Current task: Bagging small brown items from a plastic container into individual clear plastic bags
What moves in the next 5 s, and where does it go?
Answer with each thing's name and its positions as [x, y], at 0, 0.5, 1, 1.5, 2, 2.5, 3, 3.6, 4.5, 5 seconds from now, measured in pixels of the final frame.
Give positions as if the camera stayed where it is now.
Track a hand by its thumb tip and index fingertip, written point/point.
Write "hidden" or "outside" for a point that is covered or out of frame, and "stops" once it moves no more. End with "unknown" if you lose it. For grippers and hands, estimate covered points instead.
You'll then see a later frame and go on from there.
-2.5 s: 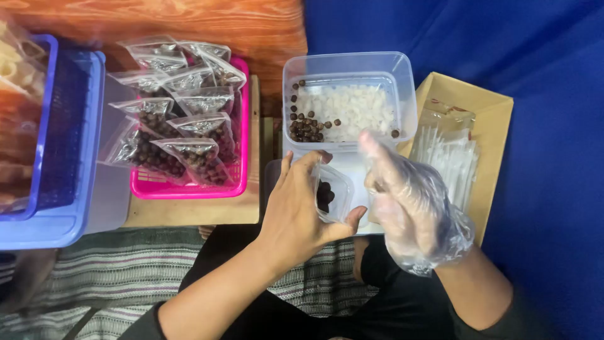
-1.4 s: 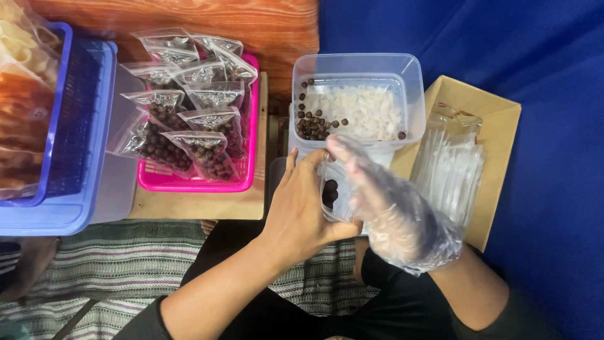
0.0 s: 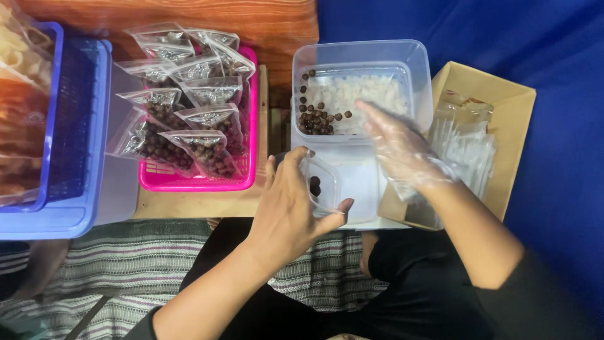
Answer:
clear zip bag of brown balls: [319, 185] [309, 180] [306, 177] [307, 177] [309, 177] [311, 176] [314, 176] [315, 190] [322, 199] [327, 205]
handful of brown balls: hidden hidden [319, 121] [328, 122] [340, 111] [339, 105] [350, 97] hidden hidden hidden
left hand: [350, 206]/[307, 153] [340, 199]/[293, 149] [337, 194]/[290, 145] [338, 195]/[292, 146] [341, 195]/[296, 146] [342, 192]/[299, 147] [345, 194]/[303, 144] [345, 212]/[301, 156] [360, 235]/[329, 166] [364, 234]/[325, 164]
right hand: [361, 118]/[356, 103] [347, 121]/[338, 108] [311, 130]/[308, 119] [320, 123]/[315, 119] [325, 98]/[319, 100] [336, 97]/[321, 89] [348, 86]/[325, 94] [328, 187]/[300, 169] [319, 212]/[302, 167] [324, 200]/[302, 172]

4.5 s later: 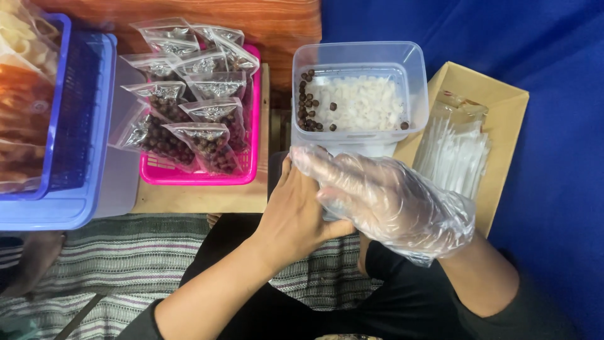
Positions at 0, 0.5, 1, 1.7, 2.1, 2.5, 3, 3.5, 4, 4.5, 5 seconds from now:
clear zip bag of brown balls: [323, 189] [328, 194] [329, 198] [341, 204] [337, 201] [333, 197] [333, 180] [335, 175] [334, 161] [329, 147] [317, 160]
left hand: [360, 224]/[330, 157] [364, 223]/[327, 154] [363, 218]/[332, 157] [370, 216]/[346, 163] [366, 224]/[339, 158] [367, 213]/[325, 145] [356, 225]/[319, 146] [363, 216]/[324, 146] [336, 200]/[307, 139] [301, 165]/[297, 137] [293, 158]/[290, 153]
right hand: [321, 198]/[307, 151] [326, 187]/[307, 157] [341, 186]/[308, 165] [369, 189]/[334, 191] [358, 205]/[332, 172] [368, 200]/[327, 170] [317, 255]/[320, 198] [332, 208]/[342, 216] [359, 177]/[355, 158] [365, 156]/[351, 138] [341, 182]/[333, 153]

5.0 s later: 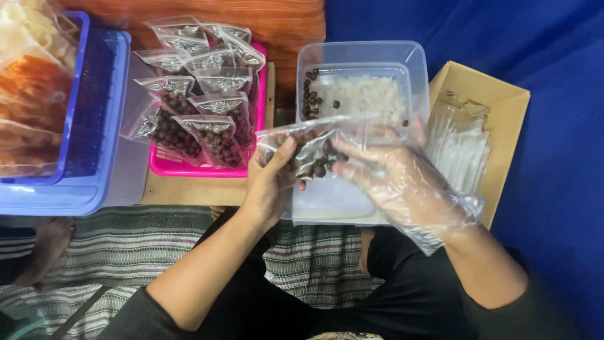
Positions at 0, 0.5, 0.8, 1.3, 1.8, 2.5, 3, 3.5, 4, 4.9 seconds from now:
clear zip bag of brown balls: [319, 148] [321, 154] [320, 163] [322, 162] [320, 159] [323, 168] [320, 161] [318, 161] [318, 160] [314, 156]
left hand: [296, 145]/[294, 142] [315, 171]/[313, 159] [314, 174]/[314, 160] [313, 162]/[315, 158] [314, 160]/[319, 155] [316, 166]/[322, 165] [335, 187]/[326, 175] [330, 181]/[331, 162] [324, 174]/[327, 163] [322, 168]/[324, 159]
right hand: [342, 168]/[335, 141] [354, 167]/[335, 142] [352, 177]/[329, 150] [378, 178]/[334, 150] [349, 164]/[338, 143] [378, 183]/[333, 159] [359, 169]/[328, 148] [352, 169]/[329, 150] [348, 166]/[329, 151] [345, 160]/[337, 146]

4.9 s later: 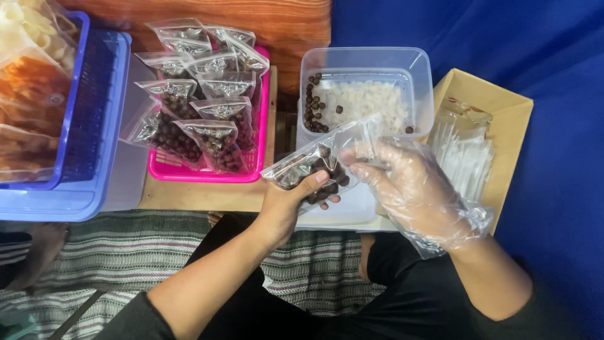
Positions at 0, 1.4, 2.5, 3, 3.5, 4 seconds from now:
clear zip bag of brown balls: [319, 163] [320, 177] [310, 159] stops
left hand: [327, 175]/[328, 166] [351, 195]/[333, 139] [331, 165]/[304, 131] stops
right hand: [351, 168]/[343, 153] [336, 167]/[328, 155] [335, 125]/[328, 126] [335, 133]/[326, 132] [328, 133]/[327, 135] [327, 134]/[328, 139]

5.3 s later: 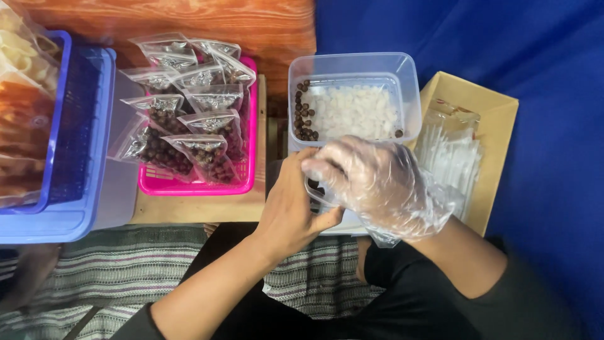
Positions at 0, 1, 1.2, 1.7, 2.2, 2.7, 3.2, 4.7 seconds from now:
clear zip bag of brown balls: [318, 192] [329, 197] [335, 196] [344, 206] [343, 207] [329, 206] [325, 216] [312, 183]
left hand: [345, 202]/[318, 152] [358, 215]/[332, 160] [361, 217]/[333, 162] [368, 227]/[342, 169] [369, 236]/[343, 173] [349, 219]/[321, 161] [352, 226]/[327, 162] [336, 206]/[309, 156]
right hand: [310, 158]/[323, 165] [336, 192]/[323, 167] [386, 154]/[357, 167] [353, 159]/[331, 176] [352, 172]/[326, 184] [358, 247]/[327, 210] [381, 281]/[323, 207] [337, 136]/[317, 132]

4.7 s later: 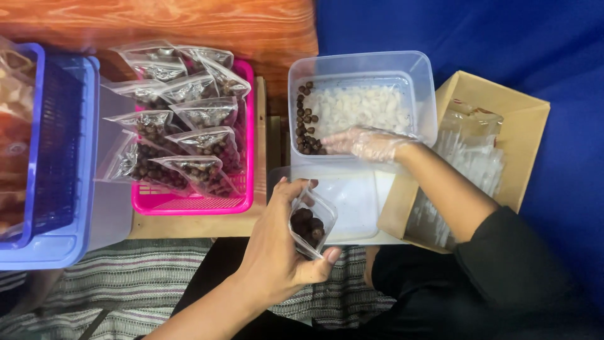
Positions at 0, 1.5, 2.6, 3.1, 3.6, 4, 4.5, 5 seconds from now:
clear zip bag of brown balls: [311, 222] [291, 208] [324, 244] [314, 248] [313, 245] [315, 242] [314, 232] [309, 237]
small bunch of brown balls: [310, 141] [313, 127] [346, 238] [334, 242] [328, 245] [317, 240] hidden hidden
left hand: [338, 252]/[308, 188] [319, 227]/[281, 173] [358, 261]/[320, 195] [347, 267]/[311, 201] [344, 265]/[306, 199] [344, 262]/[308, 199] [341, 248]/[302, 187] [333, 269]/[321, 233]
right hand: [342, 149]/[320, 142] [314, 134]/[302, 122] [350, 253]/[328, 217] [336, 264]/[317, 224] [324, 261]/[308, 227] [319, 270]/[305, 227] [307, 262]/[300, 222] [341, 234]/[327, 218]

